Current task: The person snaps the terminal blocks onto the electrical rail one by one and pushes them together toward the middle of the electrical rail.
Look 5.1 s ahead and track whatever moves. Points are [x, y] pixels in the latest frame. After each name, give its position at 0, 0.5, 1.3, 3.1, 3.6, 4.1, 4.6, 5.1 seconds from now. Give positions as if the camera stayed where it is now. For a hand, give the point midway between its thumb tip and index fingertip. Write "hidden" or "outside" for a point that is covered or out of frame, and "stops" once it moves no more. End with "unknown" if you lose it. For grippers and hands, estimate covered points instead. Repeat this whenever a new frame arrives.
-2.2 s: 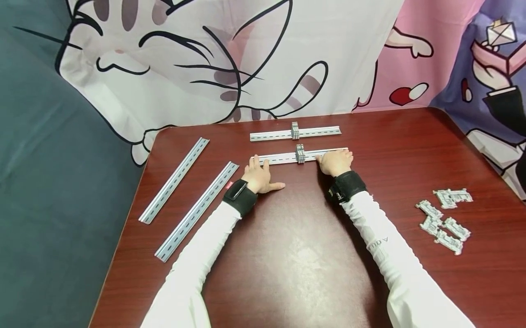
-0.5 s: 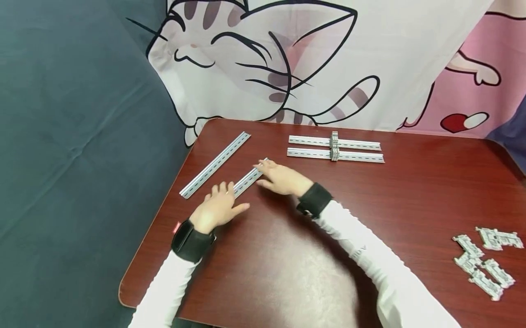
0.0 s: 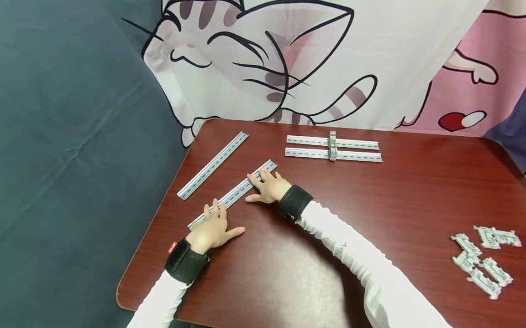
slotted metal rail: [234, 194] [266, 191] [321, 189] [340, 188] stops
gray terminal block: [466, 245] [466, 245] [466, 245] [422, 212] [309, 186] [294, 186] stops
left hand: [226, 216] [252, 210] [291, 203] [288, 197] stops
right hand: [241, 186] [272, 188] [327, 190] [409, 207] [304, 183] [289, 186] stops

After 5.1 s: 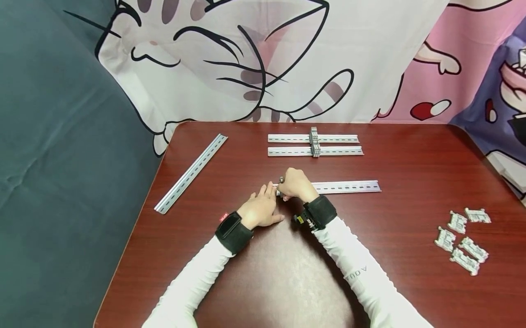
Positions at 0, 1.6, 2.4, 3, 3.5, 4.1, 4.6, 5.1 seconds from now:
gray terminal block: [445, 240] hidden [413, 216] [334, 190] [307, 188] [294, 186] [289, 185] [287, 186]

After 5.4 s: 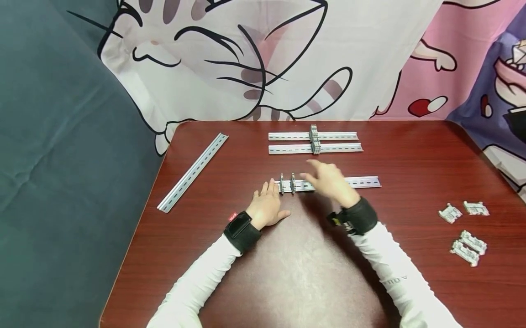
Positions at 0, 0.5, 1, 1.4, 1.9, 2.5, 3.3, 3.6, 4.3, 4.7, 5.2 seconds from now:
gray terminal block: [476, 209] hidden hidden hidden [452, 195] [415, 166] [366, 178] stops
right hand: [299, 168] [428, 180] [450, 198] [469, 202] [446, 192] [404, 168] [362, 177] stops

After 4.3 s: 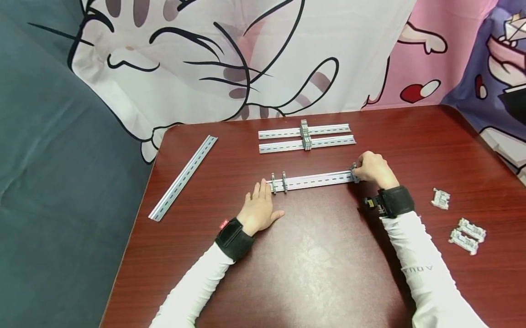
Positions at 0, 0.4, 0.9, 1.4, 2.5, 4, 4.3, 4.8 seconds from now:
gray terminal block: [284, 182] [284, 182] [284, 182] [284, 182] [284, 182] [285, 180] [289, 179] [305, 177]
gray terminal block: [355, 172] [355, 172] [355, 175] [355, 175] [326, 176] stops
right hand: [352, 172] [352, 173] [353, 174] [374, 174] [324, 180] [283, 188] [287, 187] [304, 184]

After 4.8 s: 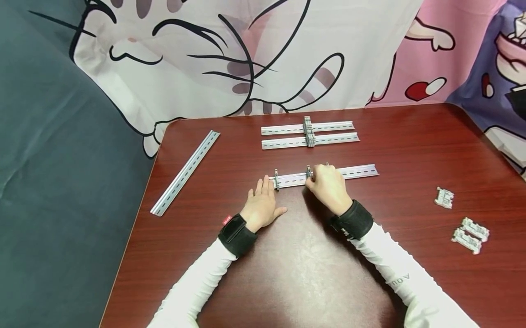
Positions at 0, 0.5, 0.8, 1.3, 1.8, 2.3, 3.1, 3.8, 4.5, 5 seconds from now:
gray terminal block: [276, 179] [276, 179] [276, 179] [276, 179] [276, 178] [277, 178] [291, 176] [312, 174] [320, 172] [322, 174]
gray terminal block: [309, 174] [324, 172] [328, 171] stops
right hand: [308, 181] [322, 181] [325, 179] [313, 179] [270, 185] [271, 186] [288, 184] [310, 181] [318, 179] [319, 179]

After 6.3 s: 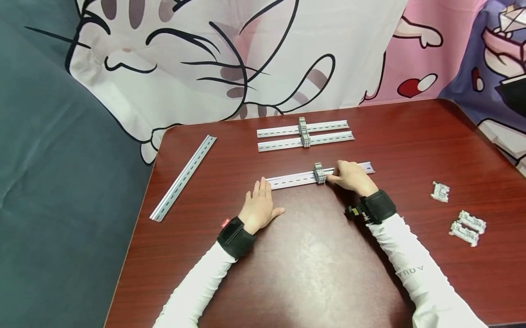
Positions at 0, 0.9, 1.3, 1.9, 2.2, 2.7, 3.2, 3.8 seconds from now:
slotted metal rail: [318, 176] [311, 166] [310, 159] stops
slotted metal rail: [184, 178] [184, 178] [184, 178] [184, 178] [184, 178] [181, 185] [189, 199] [212, 214]
right hand: [328, 178] [338, 171] [336, 163] [329, 165] [280, 173] [184, 175] [196, 186] [228, 211]

